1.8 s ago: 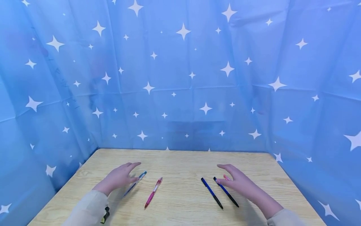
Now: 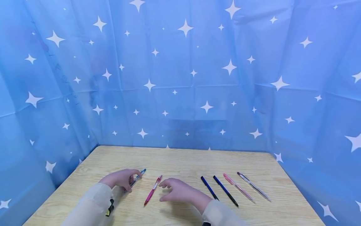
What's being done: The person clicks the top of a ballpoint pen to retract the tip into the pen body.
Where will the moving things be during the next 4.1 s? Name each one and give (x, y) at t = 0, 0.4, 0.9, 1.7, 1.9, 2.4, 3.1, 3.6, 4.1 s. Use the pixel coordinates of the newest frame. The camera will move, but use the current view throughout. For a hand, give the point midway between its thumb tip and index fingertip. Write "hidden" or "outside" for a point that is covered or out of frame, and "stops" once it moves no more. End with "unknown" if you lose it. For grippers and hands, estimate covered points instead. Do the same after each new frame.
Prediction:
clear pen with light blue top: (135, 181) (135, 181) (141, 179) (162, 177) (168, 175) (179, 173) (192, 168) (199, 167) (199, 164)
left hand: (141, 185) (139, 186) (144, 183) (163, 182) (169, 181) (179, 179) (195, 174) (203, 174) (206, 172)
right hand: (163, 194) (161, 193) (165, 186) (185, 179) (190, 175) (198, 166) (205, 156) (206, 151) (204, 148)

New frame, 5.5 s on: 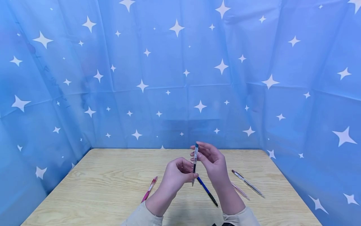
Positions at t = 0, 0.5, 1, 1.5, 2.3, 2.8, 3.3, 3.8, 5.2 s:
clear pen with light blue top: (195, 164) (195, 162) (183, 160) (159, 165) (140, 176) (133, 184) stops
left hand: (200, 172) (199, 171) (187, 170) (163, 174) (141, 185) (132, 191) (132, 191) (145, 183) (154, 197)
right hand: (201, 148) (202, 146) (191, 147) (178, 156) (160, 185) (157, 191) (156, 191) (162, 189) (175, 193)

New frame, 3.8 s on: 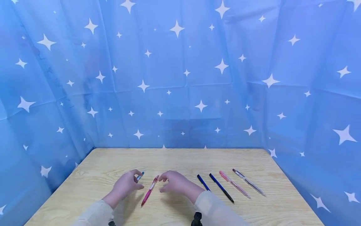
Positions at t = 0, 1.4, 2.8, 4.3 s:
dark pink click pen: (150, 190) (151, 191) (185, 176) (193, 168)
left hand: (146, 182) (155, 195) (192, 182) (198, 175)
right hand: (163, 187) (176, 192) (199, 159) (200, 152)

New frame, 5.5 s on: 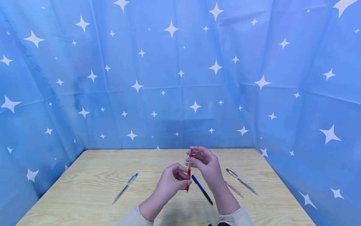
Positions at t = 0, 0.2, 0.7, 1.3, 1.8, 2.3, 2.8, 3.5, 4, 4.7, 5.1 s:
dark pink click pen: (189, 171) (190, 171) (179, 171) (155, 180) (140, 183) (136, 187) (136, 188) (138, 191) stops
left hand: (194, 178) (193, 178) (180, 179) (156, 187) (141, 191) (137, 194) (138, 194) (153, 186) (168, 185) (187, 189) (191, 191)
right hand: (194, 153) (194, 153) (185, 155) (170, 173) (162, 187) (157, 194) (158, 194) (174, 186) (191, 181) (204, 187) (206, 195)

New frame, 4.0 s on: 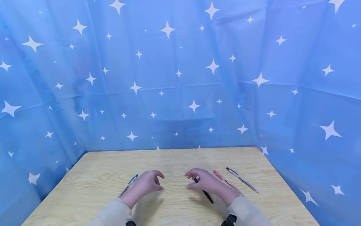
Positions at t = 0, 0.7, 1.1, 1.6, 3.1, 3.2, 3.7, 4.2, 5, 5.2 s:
dark blue and black pen: (205, 193) (205, 193) (205, 193) (203, 189) (192, 171) (192, 168) (188, 162) (184, 161) stops
left hand: (168, 185) (186, 189) (190, 190) (191, 189) (184, 169) (185, 165) (187, 150) (187, 144) stops
right hand: (190, 181) (203, 186) (206, 194) (206, 197) (197, 176) (196, 174) (193, 168) (190, 167) stops

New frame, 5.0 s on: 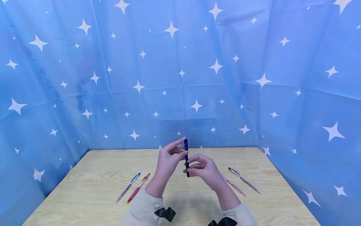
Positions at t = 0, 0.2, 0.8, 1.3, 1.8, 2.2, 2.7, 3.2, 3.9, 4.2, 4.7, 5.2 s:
dark blue and black pen: (187, 158) (187, 158) (189, 160) (192, 160) (198, 163) (201, 170) (205, 182) (207, 188) (206, 190) stops
left hand: (191, 144) (191, 145) (193, 147) (195, 146) (200, 149) (197, 156) (197, 174) (195, 184) (194, 188) (198, 188) (208, 187) (211, 188)
right hand: (192, 165) (192, 166) (194, 168) (197, 169) (203, 171) (207, 177) (211, 188) (212, 194) (212, 197) (217, 193) (227, 192) (229, 195)

